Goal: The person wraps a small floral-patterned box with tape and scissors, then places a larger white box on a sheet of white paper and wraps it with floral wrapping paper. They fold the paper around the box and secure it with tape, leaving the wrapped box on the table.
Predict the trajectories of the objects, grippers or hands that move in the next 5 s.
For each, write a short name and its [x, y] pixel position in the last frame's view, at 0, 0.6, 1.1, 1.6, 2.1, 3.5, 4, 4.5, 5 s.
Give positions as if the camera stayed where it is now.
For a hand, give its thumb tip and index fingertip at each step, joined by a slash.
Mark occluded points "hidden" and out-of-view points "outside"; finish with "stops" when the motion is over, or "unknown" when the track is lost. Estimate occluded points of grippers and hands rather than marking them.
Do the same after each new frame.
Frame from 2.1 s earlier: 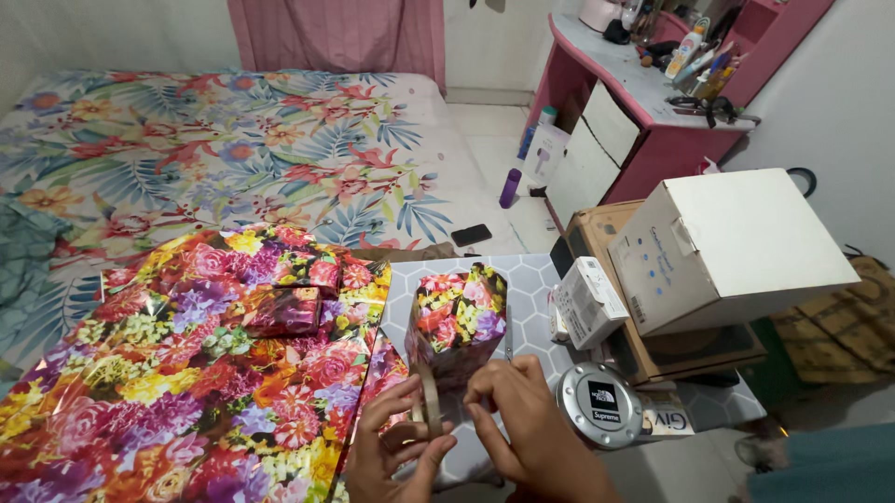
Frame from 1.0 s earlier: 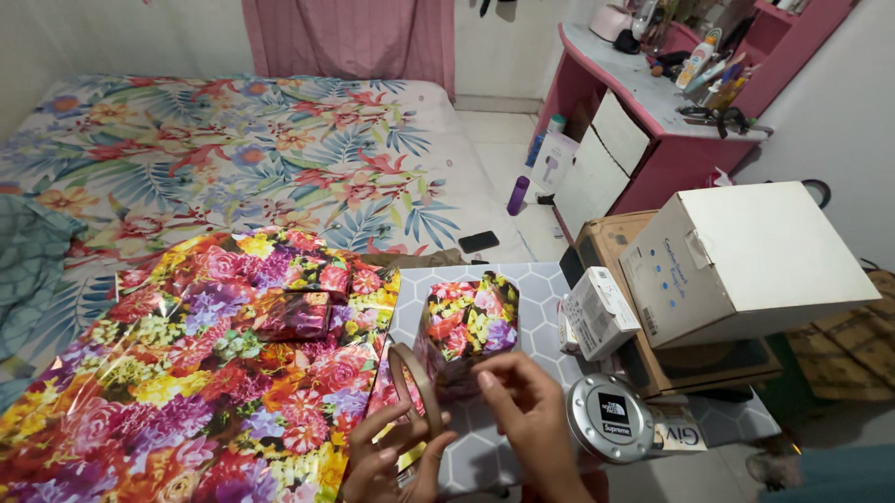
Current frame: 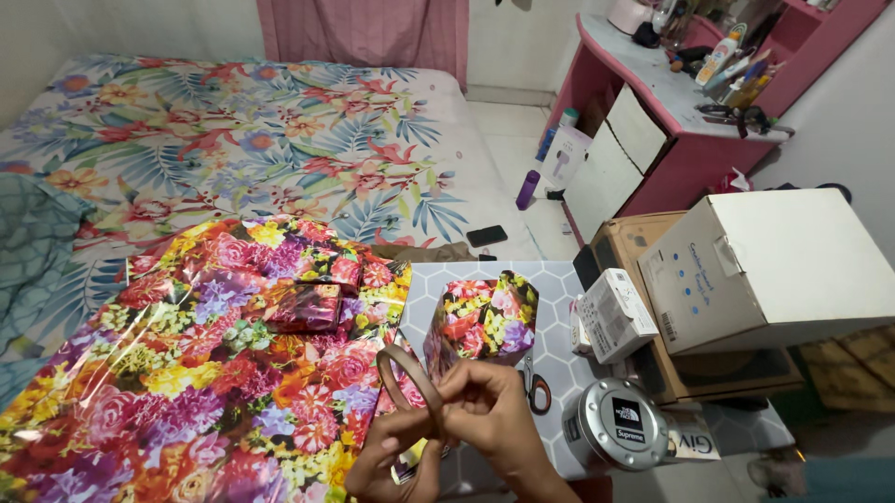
roll of clear tape: [411, 393] [424, 396] [406, 389] [408, 391] [400, 395] [380, 386] [386, 401] [386, 398] [395, 431]
left hand: [439, 432]/[386, 437] [440, 454]/[399, 395] [431, 445]/[412, 399] [432, 432]/[422, 416] [426, 438]/[431, 427] [417, 419]/[390, 387] [418, 421]/[388, 384] [419, 427]/[374, 360] [406, 419]/[369, 393]
right hand: [439, 412]/[444, 405] [449, 402]/[438, 400] [441, 417]/[440, 401] [448, 411]/[447, 413] [449, 411]/[450, 412] [436, 419]/[448, 415] [449, 405]/[448, 399] [402, 406]/[403, 389] [404, 403]/[412, 396]

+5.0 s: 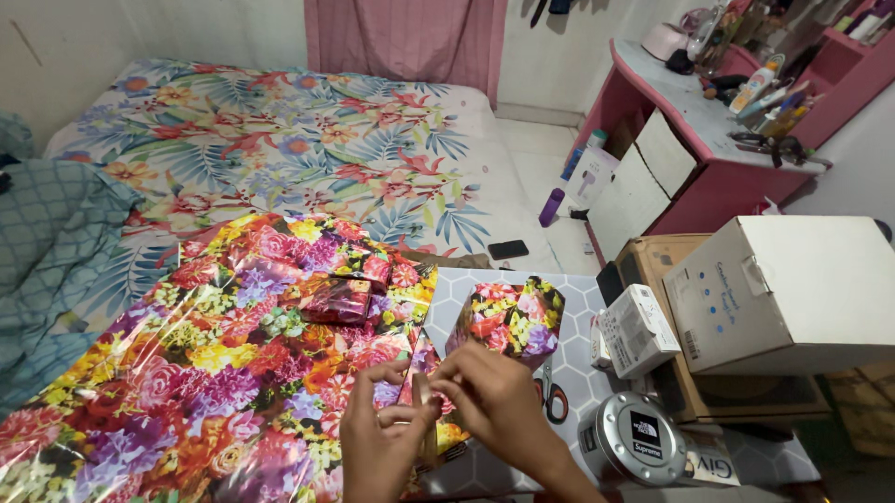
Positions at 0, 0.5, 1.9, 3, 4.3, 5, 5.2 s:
roll of clear tape: [424, 412] [434, 443] [439, 416] [424, 449] [425, 397] [471, 416] [550, 428]
red-handled scissors: [550, 393] hidden [563, 438] [524, 428] [525, 432] stops
left hand: [433, 404]/[399, 377] [445, 413]/[449, 389] [451, 427]/[452, 366] [456, 446]/[464, 389] [443, 400]/[403, 327] [494, 428]/[414, 357] [498, 426]/[426, 363]
right hand: [436, 386]/[444, 380] [459, 382]/[490, 321] [564, 488]/[539, 425] [529, 458]/[505, 413] [542, 459]/[540, 422] [501, 449]/[509, 436] [576, 467]/[584, 456]

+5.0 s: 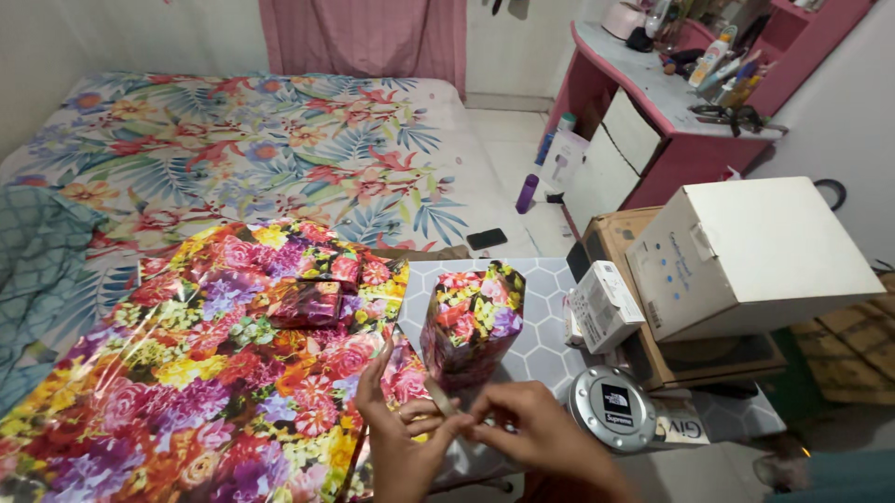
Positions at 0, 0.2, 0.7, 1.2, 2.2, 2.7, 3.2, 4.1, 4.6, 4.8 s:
roll of clear tape: [445, 405] [523, 409] [603, 400] [615, 396] stops
left hand: [462, 414]/[377, 353] [465, 411]/[389, 358] [454, 399]/[396, 366] [455, 411]/[396, 357] [468, 327]/[464, 305] [463, 341]/[474, 310] [486, 343]/[474, 315] [483, 336]/[463, 316] [483, 340]/[471, 323] [485, 344]/[432, 298]
right hand: [470, 433]/[478, 420] [542, 442]/[549, 430] [610, 423]/[617, 412] [514, 375]/[509, 349] [493, 305]/[537, 262] [508, 312]/[528, 272] [500, 289]/[489, 304] [469, 311]/[465, 300] [462, 293]/[467, 289] [509, 264]/[480, 257]

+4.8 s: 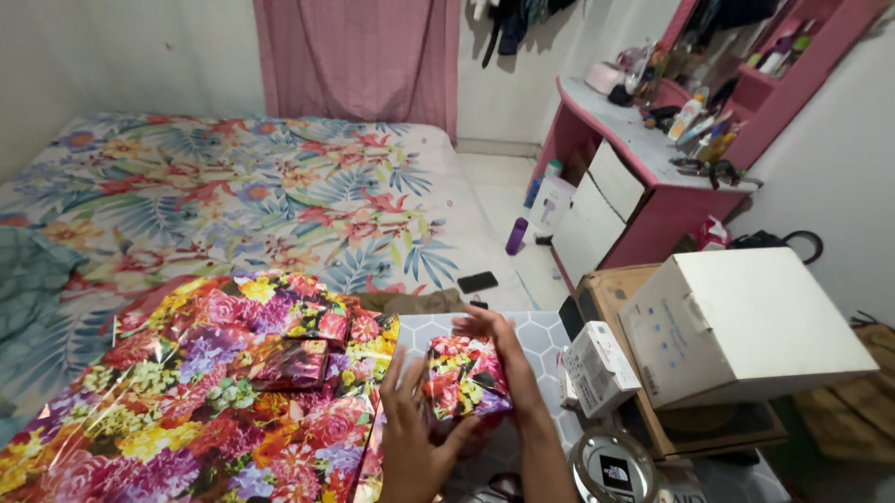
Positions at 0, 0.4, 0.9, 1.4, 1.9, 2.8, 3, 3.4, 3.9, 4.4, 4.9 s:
tall floral-wrapped box: [466, 381] [459, 404] [451, 406] [474, 373] [454, 328] [178, 373] [186, 373] [225, 386] [381, 333] [454, 348] [454, 348]
pair of small floral-wrapped boxes: [295, 355] [295, 355] [295, 355] [295, 355] [295, 355] [295, 355] [295, 355] [295, 355] [295, 355] [306, 360] [355, 348]
floral wrapping paper sheet with white back: [207, 408] [207, 408] [207, 408] [207, 408] [207, 408] [203, 469] [197, 476] [200, 483] [156, 482] [184, 453] [218, 425]
left hand: [476, 415]/[421, 364] [405, 366]/[431, 358] [438, 383]/[396, 377] [454, 391]/[430, 347] [367, 472]/[322, 408] outside outside outside outside/[253, 481] outside/[293, 426] [358, 491]/[334, 412]
right hand: [502, 326]/[471, 315] [450, 381]/[484, 310] [477, 379]/[462, 374] [486, 402]/[503, 335] [469, 360]/[468, 325] [164, 440]/[194, 347] [168, 431]/[210, 340] [211, 425]/[267, 361] [368, 360]/[410, 305] [318, 399]/[290, 317] [322, 381]/[319, 303]

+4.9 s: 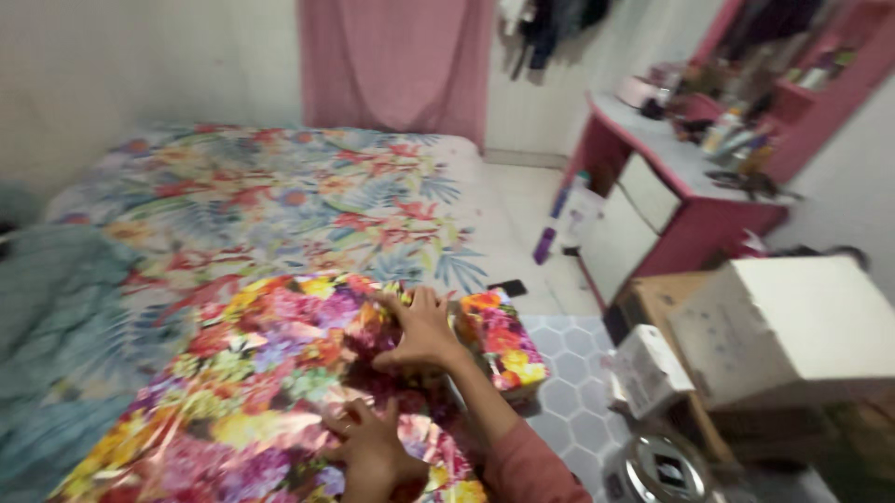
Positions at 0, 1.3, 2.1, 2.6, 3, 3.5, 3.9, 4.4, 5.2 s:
tall floral-wrapped box: [501, 344] [526, 327] [522, 346] stops
pair of small floral-wrapped boxes: [413, 340] [584, 350] stops
floral wrapping paper sheet with white back: [280, 405] [308, 358] [244, 426] [254, 417] [202, 305] [230, 362] [311, 432] [321, 453] [379, 392]
left hand: [411, 475]/[387, 400] [432, 442]/[394, 399] [393, 411]/[371, 400] [347, 399]/[355, 404] [227, 445]/[268, 409] [221, 499]/[212, 495] outside [382, 472]/[359, 423] [531, 450]/[513, 395]
right hand: [379, 369]/[378, 296] [504, 346]/[523, 297] [493, 474]/[490, 443] [426, 417]/[413, 406] [380, 466]/[374, 422] [447, 373]/[421, 391] [477, 429]/[496, 387] [349, 482]/[346, 434] [702, 393]/[866, 414]

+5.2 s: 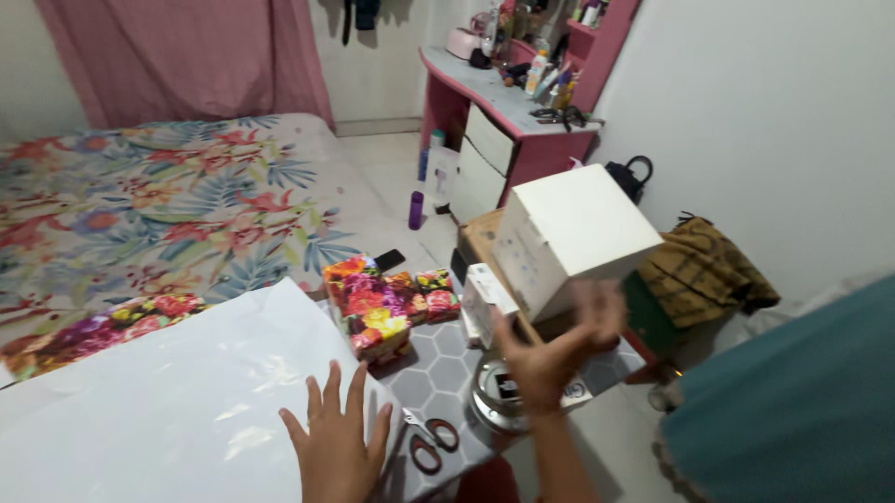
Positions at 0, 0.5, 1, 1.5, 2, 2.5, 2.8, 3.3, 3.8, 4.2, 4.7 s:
floral wrapping paper sheet with white back: [196, 412] [196, 412] [196, 412] [196, 412] outside outside [107, 479] stops
large white cardboard box: [573, 238] [572, 244] [525, 240] [231, 363] [225, 391] [219, 395] [210, 397] [367, 328] [431, 255] [380, 263] [370, 265]
left hand: [385, 413]/[358, 370] [345, 446]/[297, 414] [262, 476]/[205, 460] outside outside outside outside [325, 473]/[276, 425] [350, 443]/[317, 398] [345, 445]/[315, 406] [344, 452]/[318, 411]
right hand: [493, 312]/[584, 291] [535, 293]/[644, 264] [489, 322]/[552, 284] [154, 466]/[264, 380] outside/[253, 412] outside/[239, 410] outside/[246, 405] [333, 404]/[446, 336] [399, 312]/[504, 275] [336, 309]/[428, 269] [537, 305]/[596, 293]

